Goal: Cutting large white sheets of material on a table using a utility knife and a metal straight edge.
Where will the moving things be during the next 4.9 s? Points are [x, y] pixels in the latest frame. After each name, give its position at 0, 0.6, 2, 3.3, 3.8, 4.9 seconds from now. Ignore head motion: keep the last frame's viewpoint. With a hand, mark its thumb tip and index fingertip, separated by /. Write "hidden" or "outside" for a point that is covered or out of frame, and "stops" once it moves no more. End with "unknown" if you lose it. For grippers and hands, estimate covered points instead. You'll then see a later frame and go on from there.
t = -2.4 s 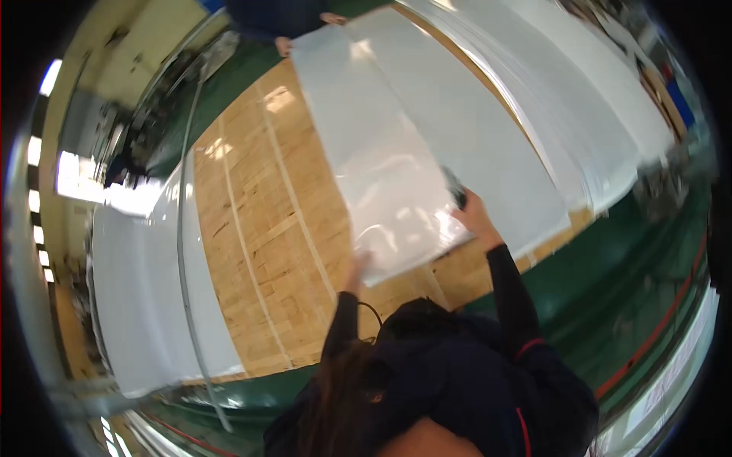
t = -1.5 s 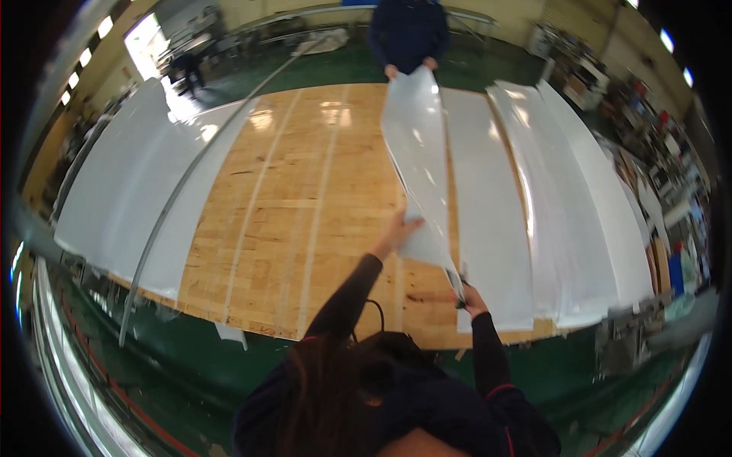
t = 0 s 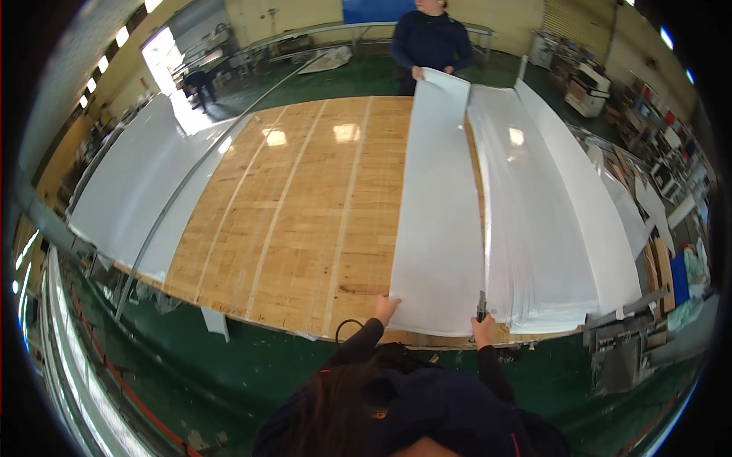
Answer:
green utility knife: [482, 306] [500, 302] [551, 303] [259, 342] hidden [195, 282]
white sheet strip: [440, 206] [457, 146] [555, 198] hidden hidden [264, 175]
left hand: [402, 300]/[395, 297] [469, 215]/[464, 208] [334, 351]/[337, 352] [259, 455]/[264, 455] [82, 380]/[81, 371] [108, 331]/[111, 330]
right hand: [472, 318]/[481, 316] [504, 290]/[497, 291] [550, 315]/[564, 303] [242, 340]/[247, 348] [237, 316]/[241, 324] [180, 282]/[184, 284]

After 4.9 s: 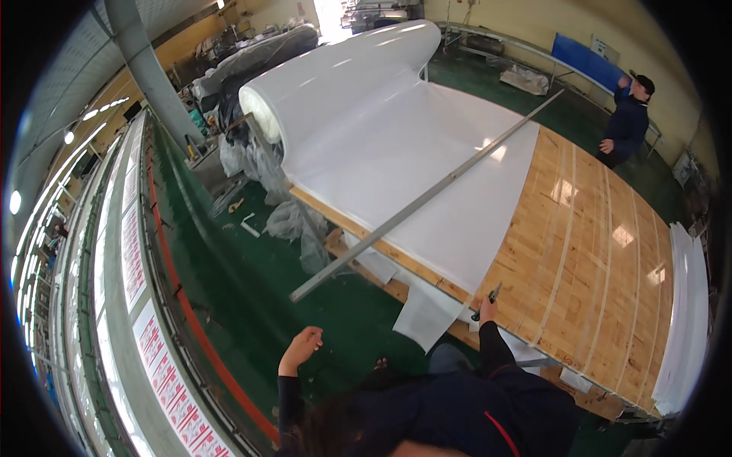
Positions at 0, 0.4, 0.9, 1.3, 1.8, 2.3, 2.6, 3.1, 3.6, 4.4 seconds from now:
green utility knife: [491, 298] [488, 283] [473, 255] [464, 252] stops
long metal straight edge: [451, 178] [451, 178] [451, 178] [440, 180] [462, 182] [482, 194] [501, 196] [519, 216] [564, 245] [634, 270]
large white sheet on a roll: [400, 166] [400, 166] [400, 166] [400, 166] [422, 164] [426, 165] [441, 161] [464, 193] [525, 224] [627, 277]
left hand: [319, 334]/[321, 331] [377, 285]/[373, 279] [372, 265]/[367, 263] [343, 268]/[333, 255] [355, 284]/[347, 282] [391, 327]/[381, 322] [417, 338]/[404, 331] [461, 368]/[446, 361] [501, 398]/[487, 392] [581, 403]/[577, 398]
right hand: [484, 294]/[482, 297] [478, 282]/[487, 283] [469, 255]/[477, 252] [488, 281]/[497, 281] [482, 275]/[491, 281] [470, 269]/[469, 282] [490, 274]/[488, 283] [528, 292]/[525, 298] [568, 326]/[562, 333] [626, 355]/[618, 357]

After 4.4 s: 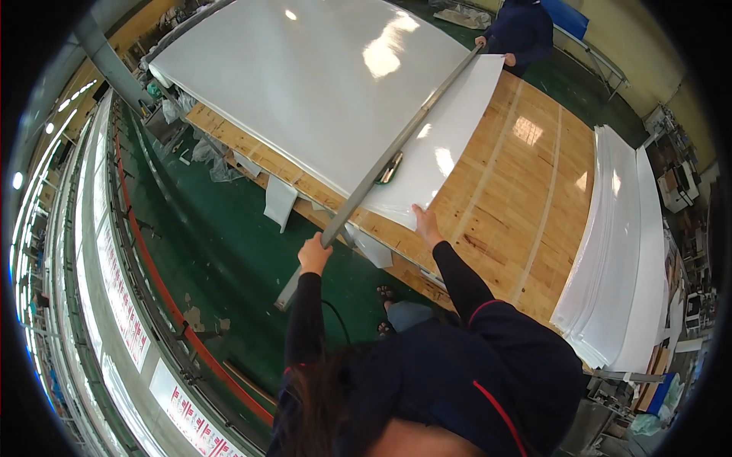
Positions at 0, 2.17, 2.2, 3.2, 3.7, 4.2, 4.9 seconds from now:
green utility knife: [390, 169] [534, 289] [532, 284] [588, 289] [588, 289] [576, 282] [618, 292]
long metal straight edge: [421, 112] [490, 167] [490, 162] [455, 137] stops
large white sheet on a roll: [332, 97] [514, 199] [514, 199] [514, 199] [506, 194] [508, 203] [538, 175]
left hand: [330, 249]/[320, 239] [419, 330]/[412, 317] [418, 326]/[411, 313] [404, 238]/[406, 227] [390, 205]/[383, 192] [386, 200]/[378, 187] [384, 181]/[379, 169]
right hand: [413, 205]/[412, 212] [519, 295]/[526, 286] [520, 293]/[526, 285] [551, 323]/[562, 315] [526, 269]/[533, 256] [581, 277]/[584, 276] [521, 263]/[530, 250]

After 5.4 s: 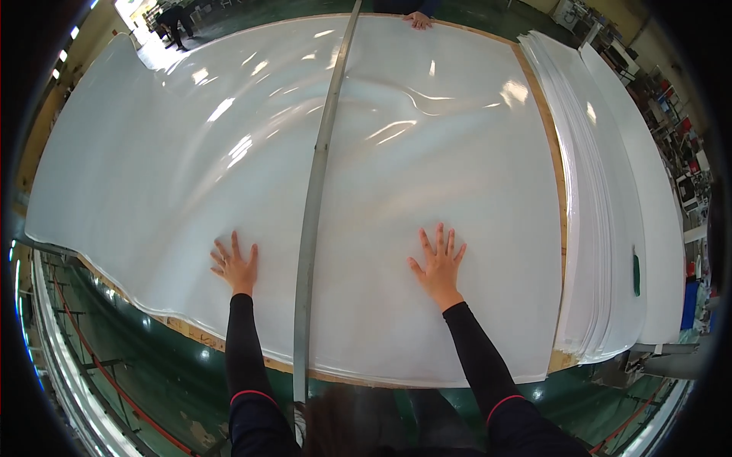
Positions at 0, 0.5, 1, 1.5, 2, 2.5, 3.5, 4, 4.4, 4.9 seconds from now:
large white sheet on a roll: [297, 189] [262, 206] [290, 168] [294, 163] [336, 186] [388, 217] [382, 231] [417, 249] [361, 200] [325, 190]

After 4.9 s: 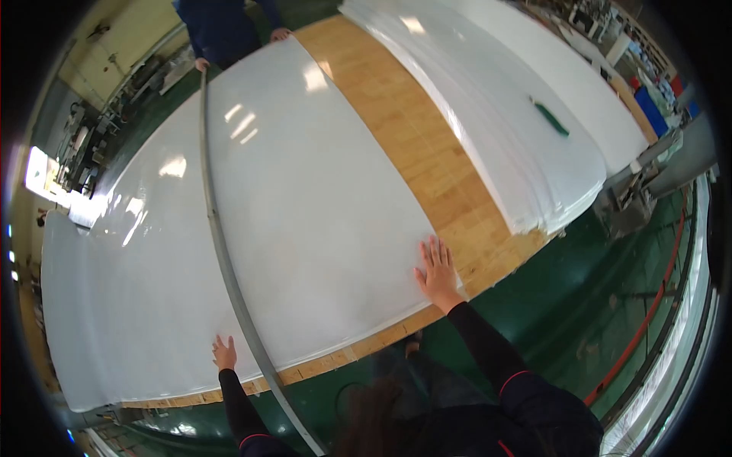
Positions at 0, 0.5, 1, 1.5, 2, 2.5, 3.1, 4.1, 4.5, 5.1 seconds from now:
green utility knife: [550, 118] [550, 118] [550, 118] [550, 118] [550, 118] [550, 118] [550, 118] [550, 118] [550, 118] [488, 241]
long metal straight edge: [213, 215] [197, 223] [277, 303] [303, 251] [297, 254] [304, 264] [305, 264] [281, 206] [295, 182] [309, 254]
large white sheet on a roll: [234, 234] [197, 269] stops
left hand: [233, 334]/[218, 332] [302, 412]/[296, 415] [360, 412]/[347, 416] [401, 390]/[387, 398] [392, 390]/[376, 394] [407, 404]/[386, 408] [406, 405]/[386, 407] [396, 408]/[384, 413] [389, 399]/[374, 407] [410, 419]/[393, 419]
right hand: [419, 269]/[427, 241] [422, 263]/[425, 233] [436, 278]/[418, 243] [439, 279]/[425, 247] unknown

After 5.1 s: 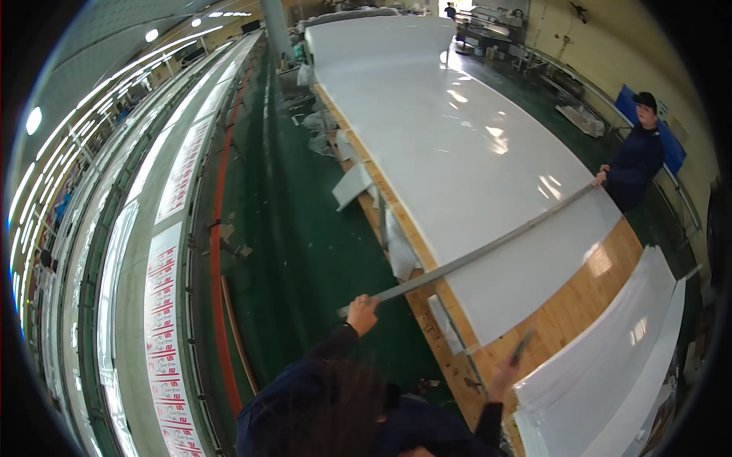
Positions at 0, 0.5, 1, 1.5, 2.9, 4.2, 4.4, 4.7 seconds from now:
green utility knife: [520, 348] [406, 273] [421, 261] [496, 222] hidden [412, 306] [413, 311] [412, 305]
long metal straight edge: [515, 233] [468, 216] [498, 208] [525, 221] [527, 235] [503, 220] [508, 221] [507, 212]
left hand: [370, 313]/[373, 299] [364, 310]/[371, 301] [365, 310]/[375, 305] [360, 317]/[374, 317] [358, 319]/[366, 319] [367, 316]/[360, 311] [368, 319]/[359, 315] [368, 319]/[358, 318]
right hand: [508, 351]/[505, 355] [401, 273]/[406, 280] [429, 268]/[421, 260] [494, 228]/[504, 229] [503, 237]/[504, 240] [408, 306]/[410, 309] [408, 307]/[410, 311] [406, 301]/[407, 306]

